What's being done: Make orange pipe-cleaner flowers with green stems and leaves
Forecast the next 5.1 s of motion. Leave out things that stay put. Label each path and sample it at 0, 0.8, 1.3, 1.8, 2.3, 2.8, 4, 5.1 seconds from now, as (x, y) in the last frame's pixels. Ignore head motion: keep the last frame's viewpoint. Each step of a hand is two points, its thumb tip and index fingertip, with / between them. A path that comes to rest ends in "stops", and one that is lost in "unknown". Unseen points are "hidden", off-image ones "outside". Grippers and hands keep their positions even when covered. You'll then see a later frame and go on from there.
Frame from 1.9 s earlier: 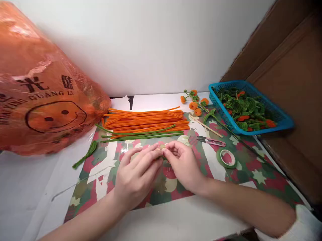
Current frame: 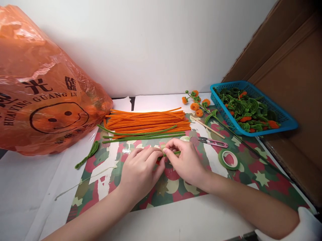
orange pipe-cleaner flower with green stem: (163, 155) (163, 153) (159, 148) (162, 149) (160, 156) (160, 153) (159, 151) (158, 154)
strip of pale green floral tape: hidden (162, 158) (158, 148) (162, 151) hidden hidden (164, 152) (167, 154)
left hand: (162, 157)/(164, 158) (166, 152)/(166, 162) (156, 150)/(157, 151) (155, 151)/(158, 156) (158, 152)/(159, 158) (159, 148)/(158, 155) (159, 151)/(159, 155) (167, 155)/(163, 156)
right hand: (166, 149)/(164, 153) (167, 153)/(163, 160) (156, 151)/(158, 157) (163, 155)/(160, 157) (164, 155)/(162, 156) (164, 153)/(162, 152) (161, 156)/(162, 139) (168, 147)/(165, 152)

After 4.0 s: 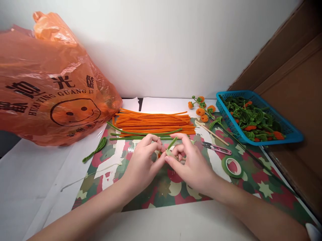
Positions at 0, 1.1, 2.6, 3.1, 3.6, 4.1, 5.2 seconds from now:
orange pipe-cleaner flower with green stem: (165, 151) (164, 155) (161, 153) (160, 155) (160, 152) (159, 151) (156, 154)
strip of pale green floral tape: (170, 153) (172, 155) (168, 155) (173, 160) (170, 156) (167, 152) (164, 152)
left hand: (164, 151)/(164, 155) (172, 156)/(167, 157) (165, 154)/(165, 157) (164, 154)/(166, 158) (164, 154)/(166, 159) (162, 151)/(166, 152) (161, 154)/(160, 161)
right hand: (167, 156)/(168, 140) (174, 149)/(170, 153) (172, 151)/(169, 155) (170, 149)/(167, 155) (168, 152)/(158, 155) (173, 156)/(170, 160) (168, 151)/(164, 154)

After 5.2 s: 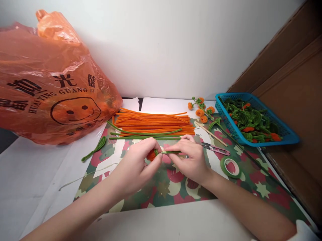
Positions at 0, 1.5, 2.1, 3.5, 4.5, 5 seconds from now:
orange pipe-cleaner flower with green stem: (156, 153) (163, 162) (164, 166) (160, 161) (161, 159) (162, 165)
strip of pale green floral tape: (164, 152) (168, 147) (158, 152) (162, 155) (168, 158) (170, 166)
left hand: (161, 153)/(160, 161) (170, 164)/(165, 169) (170, 160)/(170, 167) (165, 154)/(163, 164) (165, 154)/(163, 161) (168, 161)/(160, 167)
right hand: (168, 151)/(164, 154) (169, 149)/(170, 160) (165, 156)/(160, 161) (174, 158)/(169, 156) (169, 155)/(165, 137) (169, 163)/(162, 159)

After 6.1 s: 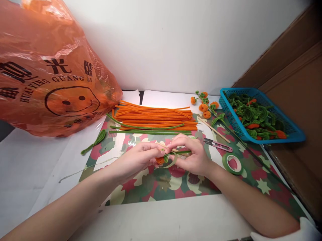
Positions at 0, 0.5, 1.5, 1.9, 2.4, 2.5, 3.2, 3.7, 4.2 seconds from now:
orange pipe-cleaner flower with green stem: (164, 159) (164, 150) (168, 150) (167, 148) (168, 150) (167, 151) (162, 145) (161, 147) (162, 154)
strip of pale green floral tape: (170, 163) (173, 157) (176, 154) (178, 154) (178, 155) (179, 156) (168, 143) (168, 147) (166, 150)
left hand: (169, 151)/(169, 161) (170, 153)/(173, 148) (165, 148)/(170, 144) (169, 154)/(168, 144) (169, 156)/(169, 147) (169, 153)/(169, 147) (162, 150)/(165, 142) (162, 150)/(164, 144) (164, 143)/(163, 149)
right hand: (171, 155)/(166, 150) (170, 154)/(172, 146) (168, 152)/(180, 142) (171, 147)/(182, 138) (173, 148)/(186, 144) (172, 149)/(186, 145) (185, 139)/(184, 138) (170, 147)/(167, 151) (167, 151)/(167, 156)

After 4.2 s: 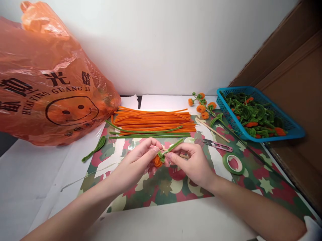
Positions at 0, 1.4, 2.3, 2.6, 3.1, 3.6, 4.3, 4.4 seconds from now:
orange pipe-cleaner flower with green stem: (161, 158) (165, 165) (168, 182) (169, 172) (158, 149) (159, 152) (165, 164) (165, 163)
strip of pale green floral tape: (166, 153) (167, 158) (169, 169) (163, 161) (161, 146) (168, 162) (167, 156) (168, 155)
left hand: (163, 147)/(162, 153) (170, 159)/(166, 168) (172, 179)/(160, 182) (171, 170)/(156, 173) (158, 146)/(156, 153) (158, 152)/(158, 158) (168, 156)/(164, 166) (168, 155)/(164, 166)
right hand: (166, 154)/(166, 159) (168, 158)/(166, 160) (169, 167)/(166, 167) (172, 167)/(166, 165) (171, 159)/(165, 150) (163, 150)/(168, 159) (171, 153)/(173, 160) (170, 152)/(171, 157)

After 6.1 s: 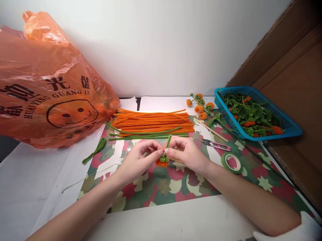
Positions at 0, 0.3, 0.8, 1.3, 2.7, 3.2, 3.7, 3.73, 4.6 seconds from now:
orange pipe-cleaner flower with green stem: (164, 157) (166, 160) (167, 166) (167, 163) (164, 172) (165, 170) (164, 151) (163, 147) (173, 139)
strip of pale green floral tape: (165, 152) hidden hidden hidden (166, 163) (168, 161) (165, 150) (166, 144) (176, 133)
left hand: (165, 150)/(164, 156) (168, 156)/(164, 162) (170, 160)/(163, 168) (168, 156)/(165, 166) (170, 166)/(168, 173) (170, 163)/(169, 170) (170, 151)/(166, 155) (171, 149)/(166, 152) (180, 139)/(176, 144)
right hand: (162, 151)/(171, 154) (161, 152)/(170, 156) (163, 158)/(171, 158) (164, 155)/(171, 156) (165, 161)/(170, 162) (168, 157)/(169, 160) (170, 145)/(171, 151) (170, 142)/(171, 149) (177, 131)/(179, 137)

